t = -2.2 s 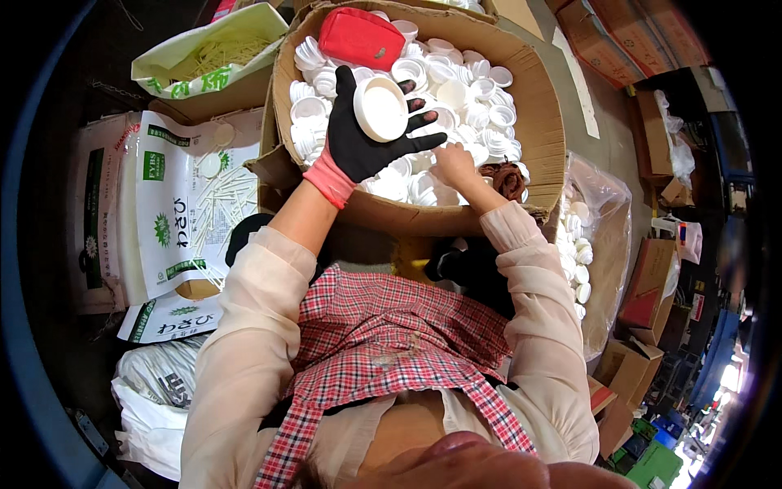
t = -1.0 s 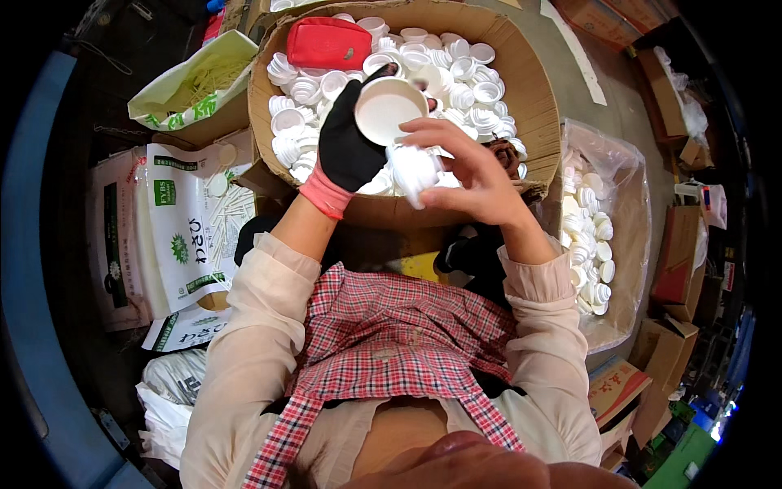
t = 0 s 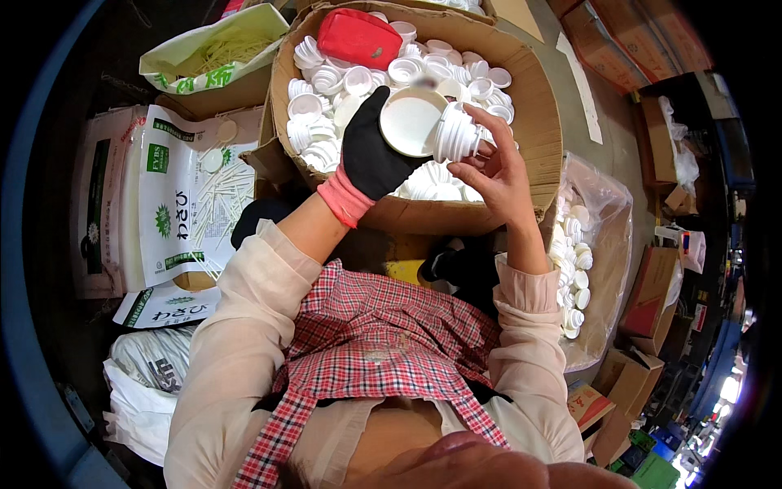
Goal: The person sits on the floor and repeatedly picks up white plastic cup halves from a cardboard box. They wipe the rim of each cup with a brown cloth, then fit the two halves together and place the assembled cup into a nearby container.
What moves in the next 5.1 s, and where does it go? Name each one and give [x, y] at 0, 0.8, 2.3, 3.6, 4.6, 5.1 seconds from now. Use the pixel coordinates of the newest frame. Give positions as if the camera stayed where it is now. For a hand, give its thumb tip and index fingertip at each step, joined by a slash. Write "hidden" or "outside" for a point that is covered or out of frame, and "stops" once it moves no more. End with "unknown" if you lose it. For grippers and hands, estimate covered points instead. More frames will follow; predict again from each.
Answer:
shallow white plastic cup half: [413, 121] [422, 121] [424, 120] [469, 158] hidden hidden
ridged white plastic cup half: [457, 134] [442, 138] [442, 133] [453, 160] hidden hidden
left hand: [435, 147]/[429, 101] [429, 132]/[440, 97] [425, 119]/[440, 91] [466, 186]/[472, 124] [397, 118]/[417, 112] [270, 53]/[285, 40]
right hand: [452, 164]/[470, 109] [431, 170]/[471, 120] [432, 167]/[457, 114] [507, 114]/[460, 126] [570, 299]/[569, 308] [475, 157]/[474, 152]

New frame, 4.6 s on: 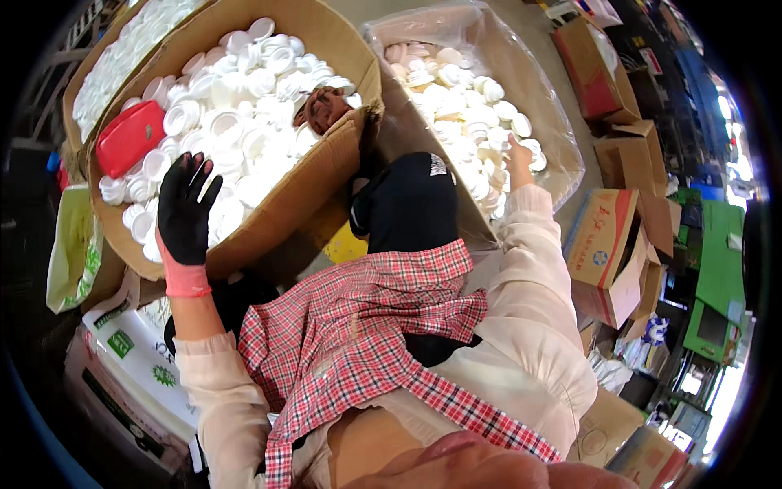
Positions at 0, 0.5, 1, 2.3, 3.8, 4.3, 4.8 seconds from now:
shallow white plastic cup half: hidden hidden [153, 181] [126, 201] [214, 157] [322, 104] hidden
ridged white plastic cup half: hidden hidden hidden [205, 119] [206, 168] [311, 103] hidden
left hand: [177, 181]/[192, 153] [81, 238]/[80, 217] [126, 216]/[108, 208] [100, 217]/[122, 160] [208, 180]/[184, 133] [163, 183]/[166, 138] [149, 180]/[161, 150]
right hand: [517, 141]/[524, 148] [279, 123]/[278, 118] [166, 174]/[158, 172] [226, 148]/[205, 82] [206, 89]/[203, 131] [328, 120]/[329, 78] [490, 117]/[503, 115]

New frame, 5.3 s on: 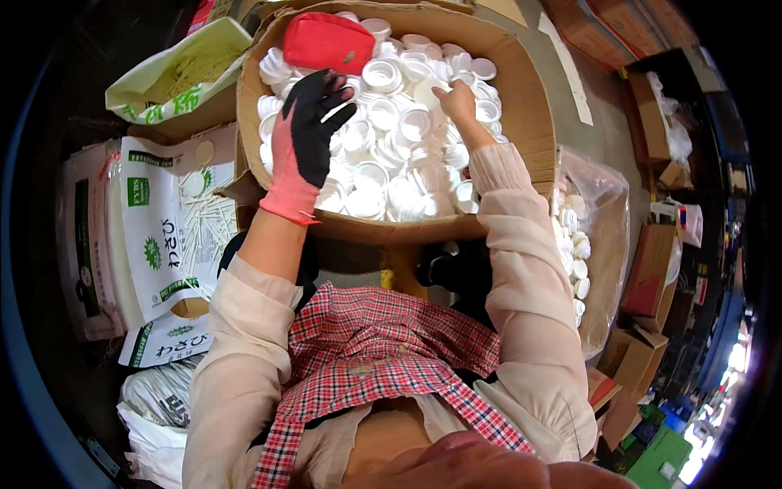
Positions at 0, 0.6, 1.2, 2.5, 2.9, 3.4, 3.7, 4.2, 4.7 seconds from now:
shallow white plastic cup half: [430, 93] [344, 89] [390, 114] [403, 134] [442, 157] [418, 129] [416, 131] [434, 170] [427, 171]
ridged white plastic cup half: hidden hidden [439, 136] [432, 158] [435, 172] [429, 144] [429, 144] [450, 182] [437, 183]
brown cloth: [498, 189] [498, 189] [498, 189] [498, 189] [498, 189] [498, 189] [485, 180] [473, 169] [446, 173]
left hand: [312, 88]/[330, 74] [261, 76]/[321, 61] [337, 108]/[378, 95] [432, 170]/[432, 111] [442, 196]/[443, 134] [413, 148]/[420, 125] [417, 153]/[422, 129] [459, 205]/[451, 164] [445, 205]/[438, 163]
right hand: [435, 91]/[449, 88] [427, 121]/[439, 108] [459, 145]/[467, 132] [417, 196]/[452, 141] [490, 123]/[446, 151] [497, 138]/[494, 127] [490, 173]/[498, 167] [470, 174]/[463, 162] [441, 171]/[439, 161]

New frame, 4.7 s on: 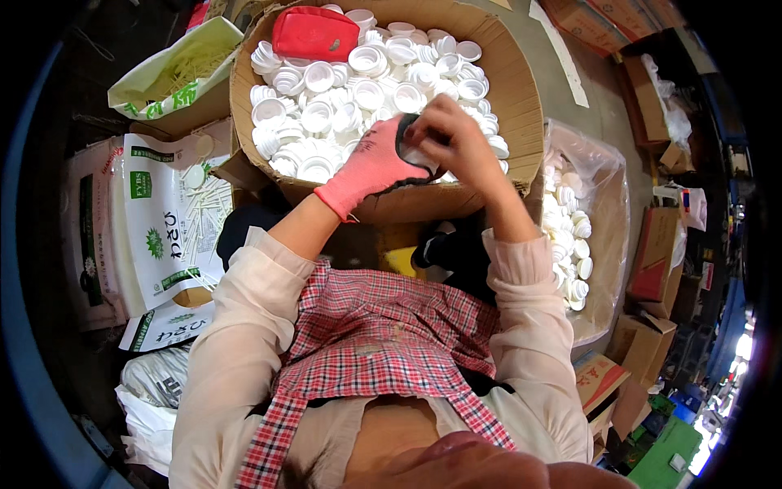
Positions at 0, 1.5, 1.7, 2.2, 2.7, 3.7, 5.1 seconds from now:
shallow white plastic cup half: [417, 149] [472, 145] [563, 207] [556, 198] [552, 296] hidden hidden
ridged white plastic cup half: [419, 152] [470, 143] [564, 205] [558, 197] [551, 295] hidden hidden
brown cloth: [428, 142] [399, 160] stops
shallow white plastic cup half: [204, 145] [204, 145] [204, 145] [204, 145] [204, 145] [204, 145] [208, 88]
left hand: [428, 171]/[420, 133] [405, 134]/[410, 111] [399, 121]/[412, 115] [372, 154]/[376, 127] [363, 151]/[371, 129] [162, 211]/[160, 215] [212, 122]/[191, 101]
right hand: [422, 139]/[419, 129] [500, 160]/[498, 133] [585, 207]/[570, 193] [582, 212]/[571, 199] [561, 291]/[560, 299] [434, 184]/[429, 179] [393, 179]/[392, 183]

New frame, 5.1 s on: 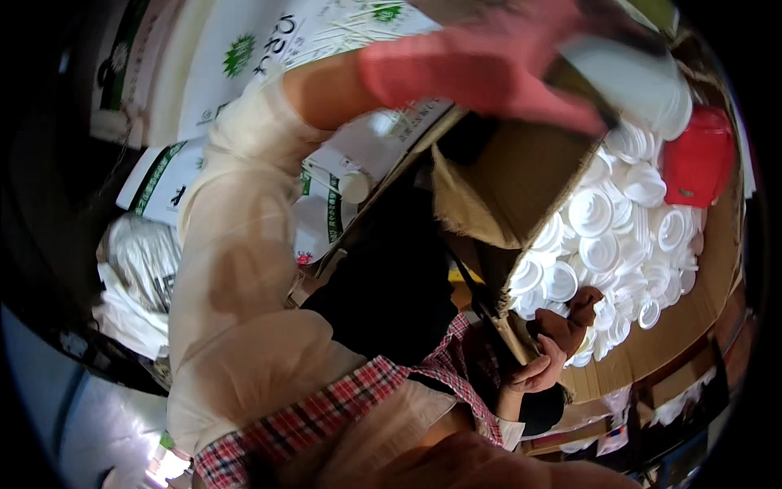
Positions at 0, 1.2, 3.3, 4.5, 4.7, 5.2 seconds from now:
brown cloth: [568, 322] [568, 322] [587, 414] [590, 376] [588, 398] [603, 412]
shallow white plastic cup half: hidden hidden hidden [615, 338] [621, 381] [610, 379]
left hand: [515, 44]/outside outside [616, 398]/[617, 387] [615, 341]/[634, 335] [605, 383]/[645, 380] [644, 380]/[618, 381]
right hand: [547, 353]/[544, 336] [556, 344]/[547, 337] [593, 416]/[609, 423] [588, 383]/[613, 385] [584, 398]/[605, 411] [577, 407]/[596, 422]

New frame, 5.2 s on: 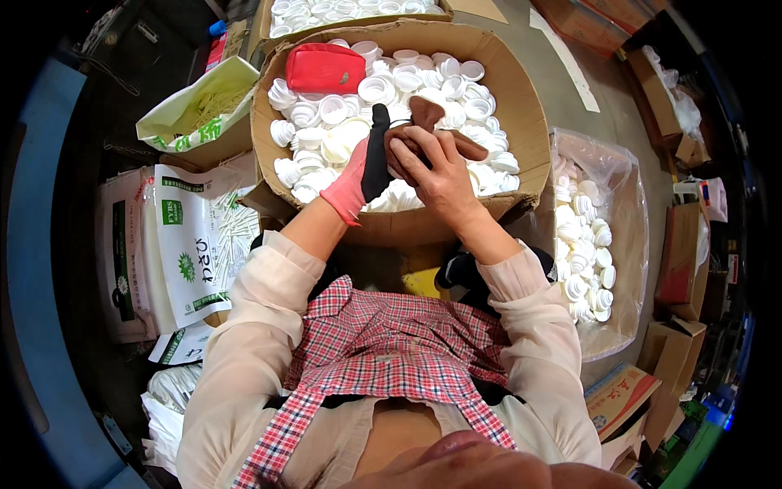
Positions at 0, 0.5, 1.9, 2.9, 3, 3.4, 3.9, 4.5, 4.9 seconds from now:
brown cloth: [425, 137] [420, 181] [391, 158] [419, 187] [421, 188] [426, 130] [387, 171] [395, 149] [404, 170]
shallow white plastic cup half: [397, 137] [421, 132] hidden hidden hidden hidden hidden hidden hidden
left hand: [375, 105]/[423, 130] [415, 136]/[420, 112] [369, 137]/[393, 140] [354, 131]/[343, 113] [354, 139]/[350, 116] [382, 128]/[381, 111] [355, 104]/[392, 108] [362, 115]/[392, 122] [398, 137]/[398, 111]
right hand: [417, 166]/[401, 139] [421, 163]/[419, 146] [389, 175]/[376, 145] [430, 181]/[424, 160] [432, 182]/[426, 160] [436, 151]/[421, 126] [392, 186]/[381, 162] [401, 166]/[385, 134] [405, 154]/[406, 131]

